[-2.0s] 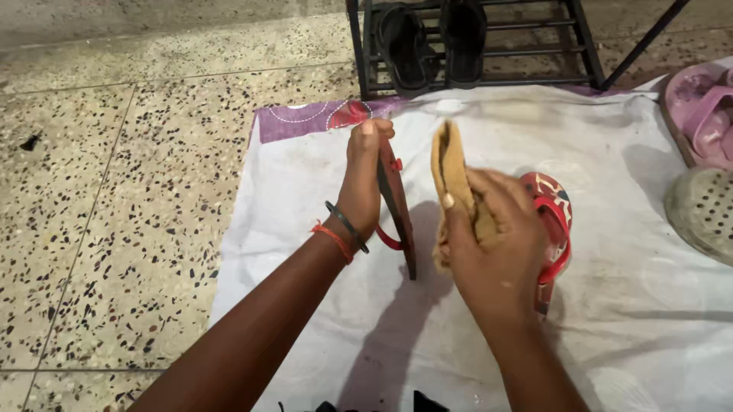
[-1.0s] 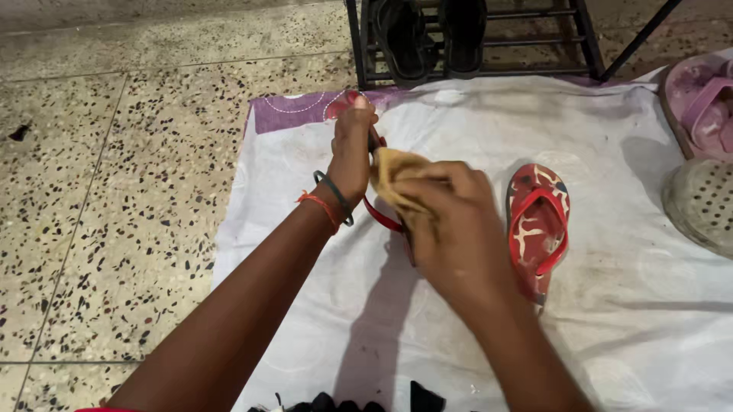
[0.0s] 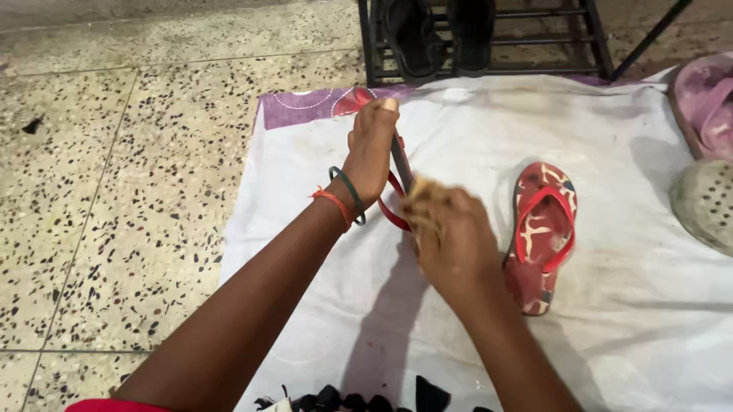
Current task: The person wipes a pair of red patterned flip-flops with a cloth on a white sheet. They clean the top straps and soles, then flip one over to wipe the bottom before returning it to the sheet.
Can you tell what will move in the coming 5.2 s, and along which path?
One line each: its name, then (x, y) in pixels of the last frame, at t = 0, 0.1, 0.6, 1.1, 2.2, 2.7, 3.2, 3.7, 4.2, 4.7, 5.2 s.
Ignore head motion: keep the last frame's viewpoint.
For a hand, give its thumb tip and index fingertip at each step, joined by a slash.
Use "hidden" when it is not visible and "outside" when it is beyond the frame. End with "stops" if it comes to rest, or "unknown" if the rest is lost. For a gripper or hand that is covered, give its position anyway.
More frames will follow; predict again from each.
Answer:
tan cleaning cloth: (424, 208) (421, 229) (479, 227) (467, 159) (444, 286) (408, 164) (408, 132) (424, 170) (433, 251) (421, 221) (409, 214)
red patterned flip-flop: (400, 181) (398, 186) (410, 194) (435, 225) (386, 189) (393, 212) (399, 200) (389, 185) (396, 185) (397, 177) (394, 174)
left hand: (390, 114)/(396, 114) (395, 112)/(398, 111) (401, 118)/(409, 125) (457, 170)/(449, 177) (344, 125)/(355, 155) (387, 133)/(395, 155) (374, 119)/(390, 137) (354, 114)/(380, 154) (350, 122)/(389, 141) (359, 118)/(395, 147) (356, 114)/(376, 160)
right hand: (423, 222)/(410, 205) (424, 233)/(412, 220) (485, 241)/(477, 216) (508, 193)/(476, 136) (443, 259)/(428, 232) (410, 209)/(403, 180) (447, 193)/(424, 162) (455, 201)/(445, 185) (443, 260)/(439, 262) (426, 237)/(405, 212) (415, 245)/(405, 199)

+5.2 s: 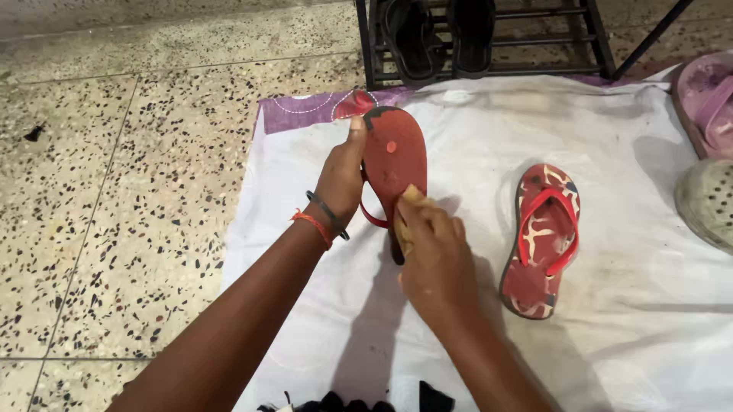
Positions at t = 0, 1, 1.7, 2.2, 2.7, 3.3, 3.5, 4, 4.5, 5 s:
tan cleaning cloth: (409, 217) (411, 167) (423, 150) (409, 267) (400, 248) (540, 219) (571, 231) (592, 245) (596, 269) (597, 268)
red patterned flip-flop: (394, 177) (392, 189) (392, 184) (401, 178) (400, 181) (448, 223) (482, 245) (486, 244) (492, 226) (496, 230)
left hand: (354, 119)/(376, 164) (370, 129)/(390, 172) (370, 131)/(396, 164) (370, 139)/(393, 155) (366, 142)/(397, 149) (461, 155)/(431, 169) (493, 179)/(460, 189) (471, 225)/(468, 204) (448, 243)/(445, 207) (451, 241)/(448, 204)
right hand: (416, 249)/(405, 203) (419, 207)/(407, 172) (419, 201)/(426, 153) (423, 242)/(419, 225) (411, 257)/(401, 229) (571, 232)/(551, 225) (613, 253)/(593, 240) (608, 260)/(599, 246) (550, 238)/(565, 242) (546, 234)/(558, 230)

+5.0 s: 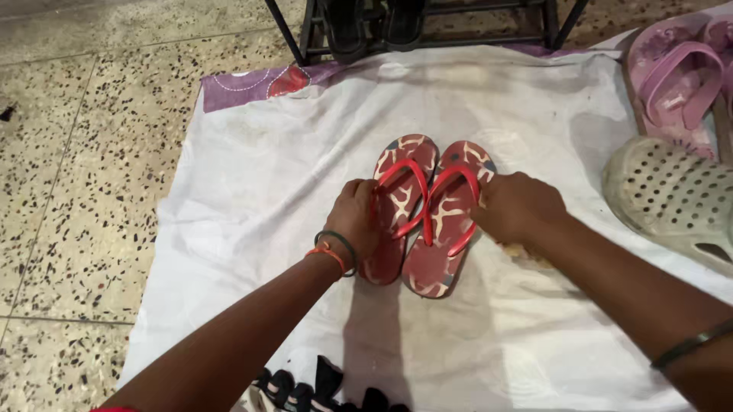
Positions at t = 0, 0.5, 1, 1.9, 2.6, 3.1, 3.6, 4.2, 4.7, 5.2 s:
tan cleaning cloth: (518, 251) (457, 166) (437, 184) (422, 225) (427, 223) (391, 290) (402, 175) (422, 190) (397, 237) (380, 255)
left hand: (377, 219)/(376, 182) (410, 249)/(412, 200) (381, 226)/(371, 180) (391, 216)/(386, 170) (395, 217)/(391, 170) (379, 204)/(389, 178) (369, 174)/(367, 155) (380, 180)/(373, 157) (383, 185)/(386, 167) (386, 186)/(383, 169)
right hand: (467, 214)/(486, 210) (453, 173)/(459, 158) (439, 224)/(436, 187) (440, 244)/(408, 213) (438, 236)/(422, 215) (418, 301)/(395, 295) (409, 206)/(397, 185) (421, 225)/(403, 197) (410, 250)/(407, 239) (390, 262)/(385, 252)

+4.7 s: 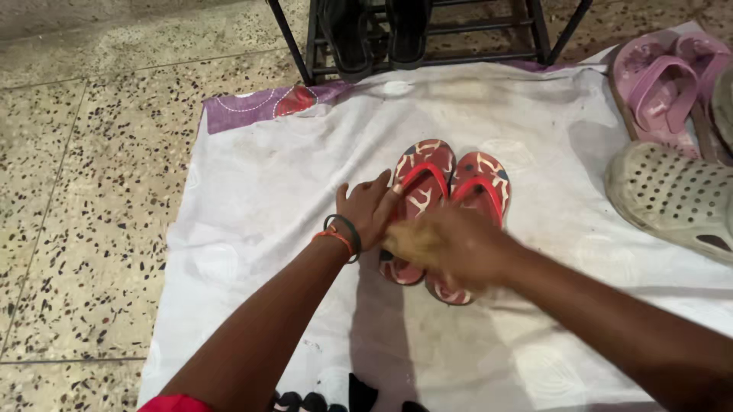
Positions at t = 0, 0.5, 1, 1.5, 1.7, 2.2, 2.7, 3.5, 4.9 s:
tan cleaning cloth: (415, 244) (397, 262) (454, 253) (452, 250) (455, 247) (459, 248) (442, 245) (465, 217) (394, 293)
left hand: (396, 196)/(395, 178) (399, 196)/(392, 181) (398, 205)/(401, 186) (405, 208)/(393, 189) (407, 208)/(394, 180) (409, 209)/(395, 184) (413, 210)/(397, 182) (412, 211)/(397, 182) (397, 198)/(385, 178)
right hand: (429, 256)/(424, 246) (407, 269)/(403, 260) (456, 233)/(435, 224) (476, 226)/(470, 219) (473, 239)/(477, 214) (486, 245)/(489, 210) (449, 282)/(457, 237) (479, 259)/(461, 210) (416, 312)/(395, 299)

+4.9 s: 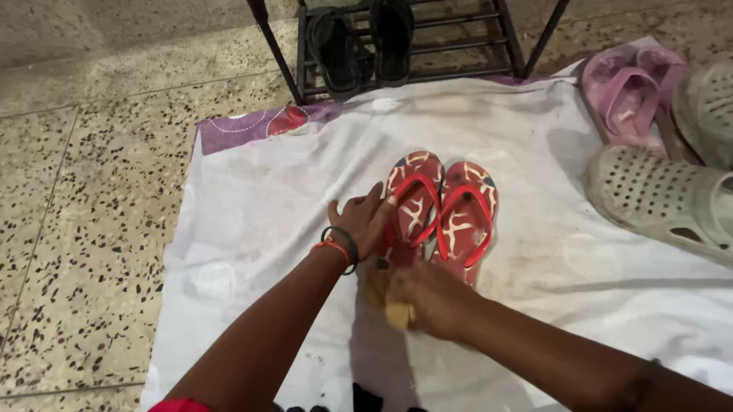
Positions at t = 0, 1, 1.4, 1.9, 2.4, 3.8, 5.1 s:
tan cleaning cloth: (392, 298) (466, 154) (388, 176) (387, 156) (440, 182) (470, 159) (444, 211)
left hand: (390, 206)/(377, 187) (447, 228)/(388, 189) (442, 230)/(388, 200) (439, 228)/(384, 189) (439, 227)/(383, 188) (437, 226)/(383, 189) (423, 226)/(383, 191)
right hand: (414, 315)/(393, 304) (460, 180)/(468, 143) (423, 201)/(395, 172) (420, 170)/(400, 154) (468, 188)/(454, 177) (501, 176)/(481, 158) (462, 247)/(460, 226)

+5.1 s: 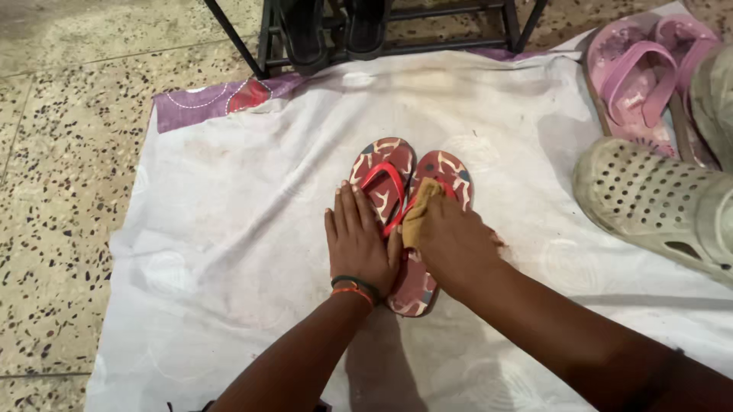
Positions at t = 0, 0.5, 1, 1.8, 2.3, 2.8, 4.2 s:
tan cleaning cloth: (421, 212) (435, 302) (466, 184) (417, 171) (479, 160) (445, 165) (474, 161)
left hand: (398, 228)/(355, 188) (397, 225)/(353, 188) (409, 228)/(353, 188) (408, 230)/(364, 185) (409, 231)/(374, 188) stops
right hand: (439, 252)/(438, 228) (444, 302)/(456, 286) (475, 219)/(461, 196) (432, 206)/(423, 165) (483, 194)/(493, 174) (471, 192)/(455, 170) (505, 183)/(489, 160)

